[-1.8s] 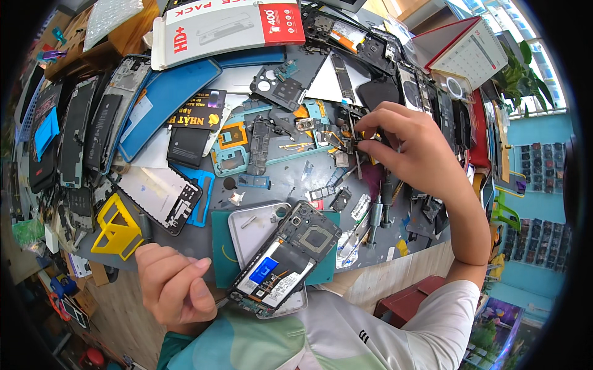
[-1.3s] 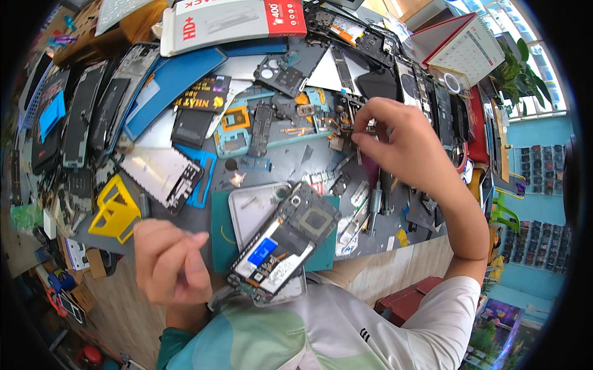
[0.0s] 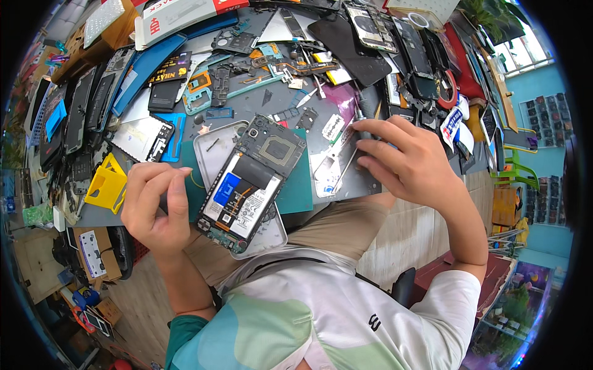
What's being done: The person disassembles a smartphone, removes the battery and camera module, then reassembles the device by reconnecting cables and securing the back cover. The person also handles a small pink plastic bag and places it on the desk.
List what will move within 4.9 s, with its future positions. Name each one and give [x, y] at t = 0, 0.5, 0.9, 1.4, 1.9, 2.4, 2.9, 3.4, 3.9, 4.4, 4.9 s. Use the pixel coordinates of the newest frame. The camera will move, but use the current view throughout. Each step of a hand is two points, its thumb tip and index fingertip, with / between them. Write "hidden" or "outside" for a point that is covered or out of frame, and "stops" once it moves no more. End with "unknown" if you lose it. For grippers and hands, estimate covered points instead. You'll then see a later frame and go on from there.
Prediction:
opened smartphone: [250, 183] [250, 183] [250, 183] [254, 173] [251, 161] [177, 169] [204, 154] [196, 155] [202, 172] [165, 184] [165, 176]
black motherboard cover plate: [272, 145] [272, 145] [272, 145] [271, 144] [268, 132] [157, 109] [191, 93] [186, 98] [194, 114] [146, 150] [141, 141]
left hand: [178, 175]/[179, 172] [178, 174]/[177, 170] [248, 232]/[209, 161] [273, 212]/[227, 136] [255, 192]/[209, 119] [188, 182]/[149, 114] [205, 156]/[198, 81] [123, 130]/[200, 74] [124, 138]/[200, 77] [83, 182]/[153, 85] [83, 178]/[143, 88]
right hand: [368, 161]/[367, 149] [356, 178]/[362, 151] [364, 173]/[372, 146] [356, 163]/[362, 141] [289, 162]/[300, 124] [189, 104]/[206, 67] [212, 96]/[232, 61] [207, 107]/[233, 63] [209, 119]/[241, 77] [173, 165]/[209, 89] [163, 160]/[203, 75]

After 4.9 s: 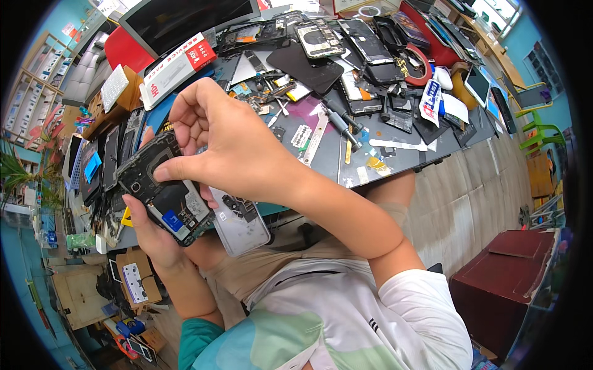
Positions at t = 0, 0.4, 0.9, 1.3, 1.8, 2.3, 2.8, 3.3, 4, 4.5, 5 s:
opened smartphone: [167, 190] [177, 214] [175, 199] [174, 187] [204, 177] [206, 175] [194, 190] [186, 184] [172, 197] [173, 206] [171, 191]
black motherboard cover plate: [148, 168] hidden hidden hidden hidden hidden hidden hidden [166, 191] [171, 200] [170, 187]
left hand: [115, 191]/[152, 137] [154, 205]/[172, 164] [187, 209]/[187, 167] [178, 203]/[177, 153] [210, 205]/[207, 137] [212, 202]/[212, 139] [209, 203]/[200, 141] [172, 224]/[192, 145] [146, 236]/[165, 147] [137, 242]/[178, 160] [164, 229]/[176, 142]
right hand: [161, 178]/[175, 124] [177, 199]/[165, 182] [204, 212]/[206, 199] [205, 201]/[199, 186] [220, 184]/[213, 167] [228, 179]/[216, 168] [229, 199]/[218, 182] [207, 181]/[211, 142] [190, 190]/[196, 145] [191, 206]/[200, 165] [198, 188]/[197, 140]

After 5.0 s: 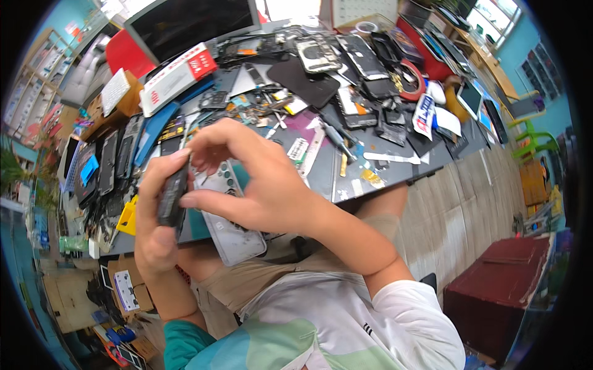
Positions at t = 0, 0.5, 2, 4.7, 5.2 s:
opened smartphone: [173, 196] [208, 186] [204, 181] [189, 189] [186, 186]
left hand: [165, 234]/[179, 148] [238, 209]/[210, 141] [229, 196]/[193, 136] [132, 154]/[181, 108] [134, 146]/[183, 113]
right hand: [200, 195]/[201, 148] [237, 198]/[225, 150] [229, 184]/[206, 151] [191, 184]/[177, 175] [177, 170]/[179, 158]

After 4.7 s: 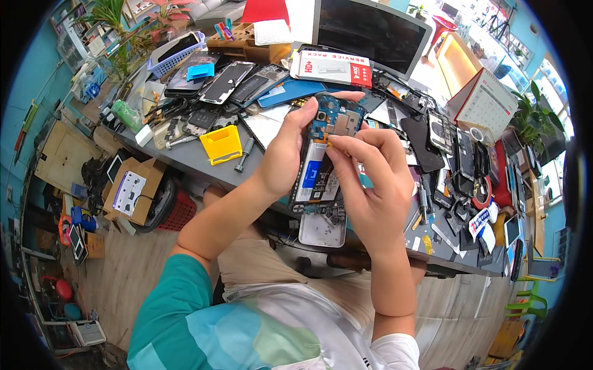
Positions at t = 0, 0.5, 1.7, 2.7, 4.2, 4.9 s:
opened smartphone: [323, 155] [324, 151] [329, 154] [328, 162] [297, 145] [288, 148]
left hand: [308, 93]/[357, 96] [315, 89]/[358, 101] [316, 94]/[363, 97] [325, 104]/[370, 110] [271, 88]/[318, 85] [267, 91]/[314, 88]
right hand: [334, 154]/[339, 140] [334, 136]/[345, 130] [352, 150]/[362, 141] [343, 154]/[348, 145] [333, 214]/[328, 188] [315, 220]/[320, 192]

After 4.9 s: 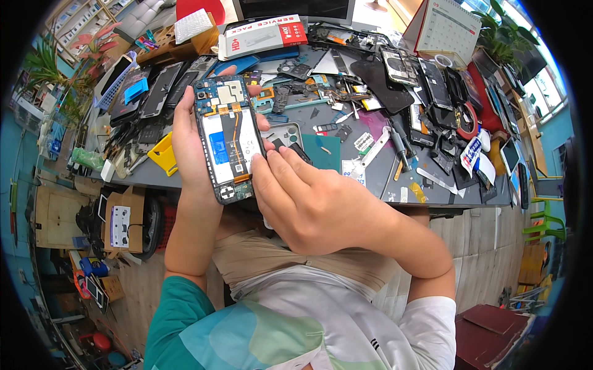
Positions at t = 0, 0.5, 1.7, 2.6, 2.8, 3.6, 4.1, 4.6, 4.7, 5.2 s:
opened smartphone: [229, 139] [221, 145] [213, 167] stops
loose flex ribbon cable: hidden hidden [357, 88] [377, 87] [372, 83] [356, 71] [356, 71] [347, 85] [347, 87] [341, 89]
left hand: [188, 90]/[237, 68] [179, 103]/[219, 75] [167, 144]/[197, 113] [170, 139]/[199, 108] [168, 139]/[200, 108] [166, 139]/[195, 106] [170, 137]/[194, 106] [164, 139]/[193, 106] [165, 138]/[192, 105] [169, 136]/[194, 105]
right hand: [276, 206]/[270, 174] [334, 156]/[332, 132] [358, 82]/[362, 76] [375, 72]/[372, 63] [377, 70]/[376, 59] [368, 92]/[371, 86] [375, 112]/[362, 87] [379, 101]/[372, 90] [379, 99]/[373, 90] [360, 103]/[367, 94]

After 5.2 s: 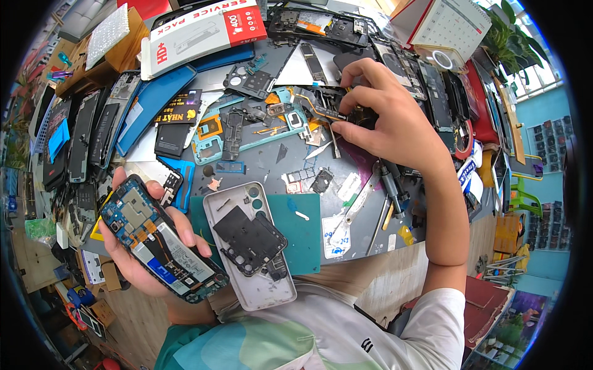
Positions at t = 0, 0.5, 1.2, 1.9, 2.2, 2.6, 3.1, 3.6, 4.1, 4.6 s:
loose flex ribbon cable: [317, 107] [336, 88] [316, 86] [298, 85] [298, 85] [298, 85] [298, 85] [298, 85] [298, 85] hidden
thin metal rod tool: [333, 135] [333, 135] [333, 135] [330, 110] [343, 105] [343, 112] [348, 128] [348, 128] hidden hidden
right hand: [343, 126]/[353, 113] [370, 93]/[376, 75] [358, 82]/[365, 76] [340, 127]/[357, 129] [361, 113]/[368, 107] [364, 119]/[351, 113] [364, 121]/[347, 117] [363, 115]/[342, 106] [306, 144]/[300, 123] [304, 139]/[302, 130]

